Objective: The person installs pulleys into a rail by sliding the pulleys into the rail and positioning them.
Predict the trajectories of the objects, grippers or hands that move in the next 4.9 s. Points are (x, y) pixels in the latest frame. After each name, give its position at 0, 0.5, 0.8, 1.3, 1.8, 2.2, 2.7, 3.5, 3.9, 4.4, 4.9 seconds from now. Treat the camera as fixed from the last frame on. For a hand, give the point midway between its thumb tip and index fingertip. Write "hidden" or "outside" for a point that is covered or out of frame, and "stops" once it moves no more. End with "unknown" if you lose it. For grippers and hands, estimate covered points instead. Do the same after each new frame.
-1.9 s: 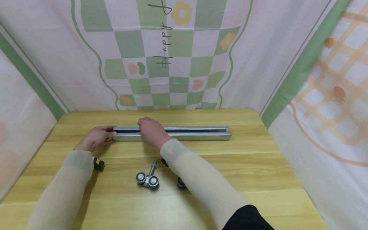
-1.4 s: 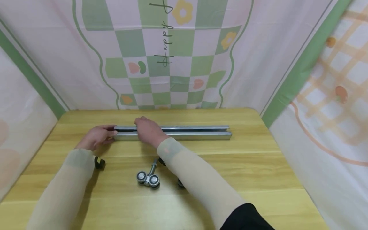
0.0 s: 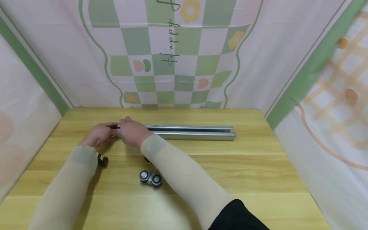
right hand: (131, 130) (129, 130) (132, 127) (157, 121) (185, 123) (196, 134) (203, 143) (199, 154) (198, 156) (194, 161) (193, 163)

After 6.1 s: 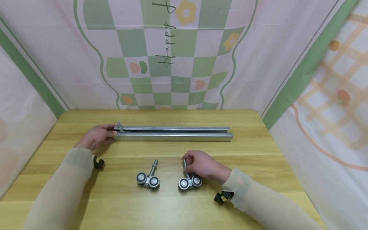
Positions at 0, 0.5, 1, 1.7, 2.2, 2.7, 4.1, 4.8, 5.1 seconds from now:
metal four-wheel pulley with bolt: (189, 180) (190, 181) (190, 182) (191, 183) (190, 182) (189, 181) (193, 177) (206, 169) (213, 165)
right hand: (190, 166) (191, 165) (192, 165) (194, 167) (196, 168) (197, 170) (203, 171) (216, 162) (224, 158)

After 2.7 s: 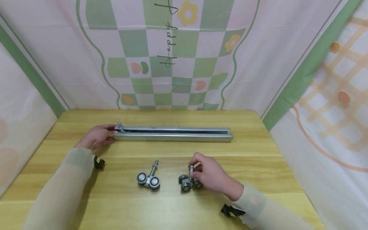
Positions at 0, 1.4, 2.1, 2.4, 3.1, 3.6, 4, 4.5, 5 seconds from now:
metal four-wheel pulley with bolt: (190, 181) (194, 177) (207, 170) (213, 165) (226, 157) (238, 150) (246, 143) (246, 137) (242, 135)
right hand: (197, 171) (204, 171) (217, 163) (224, 158) (238, 148) (251, 141) (259, 134) (259, 128) (254, 126)

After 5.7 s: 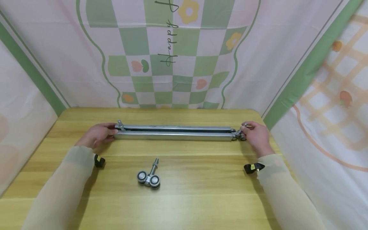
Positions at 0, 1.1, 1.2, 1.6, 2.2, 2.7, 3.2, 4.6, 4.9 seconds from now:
metal four-wheel pulley with bolt: (239, 134) (234, 132) (233, 132) (231, 131) (228, 130) (219, 129) (212, 129) (200, 129) (197, 129)
right hand: (249, 126) (243, 124) (242, 124) (241, 124) (238, 124) (228, 123) (221, 123) (208, 123) (204, 123)

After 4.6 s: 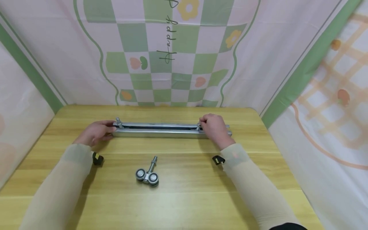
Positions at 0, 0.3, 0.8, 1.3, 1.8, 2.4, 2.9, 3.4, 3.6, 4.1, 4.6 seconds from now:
metal four-wheel pulley with bolt: (199, 127) (196, 127) (188, 127) (182, 127) (180, 127) (176, 127) stops
right hand: (207, 121) (203, 121) (195, 121) (189, 120) (186, 121) (183, 121) (183, 121) (182, 117) (177, 120) (167, 143) (162, 160)

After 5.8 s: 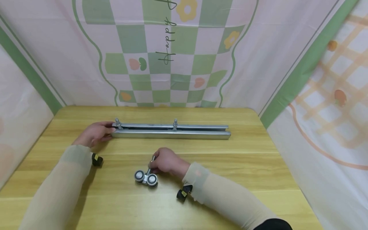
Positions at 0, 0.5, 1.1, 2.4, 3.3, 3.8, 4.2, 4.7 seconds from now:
metal four-wheel pulley with bolt: (147, 176) (147, 176) (150, 174) (196, 166) (209, 164) (209, 163) (213, 162) (226, 154)
right hand: (158, 166) (157, 162) (159, 160) (204, 151) (219, 157) (219, 156) (225, 151) (239, 143)

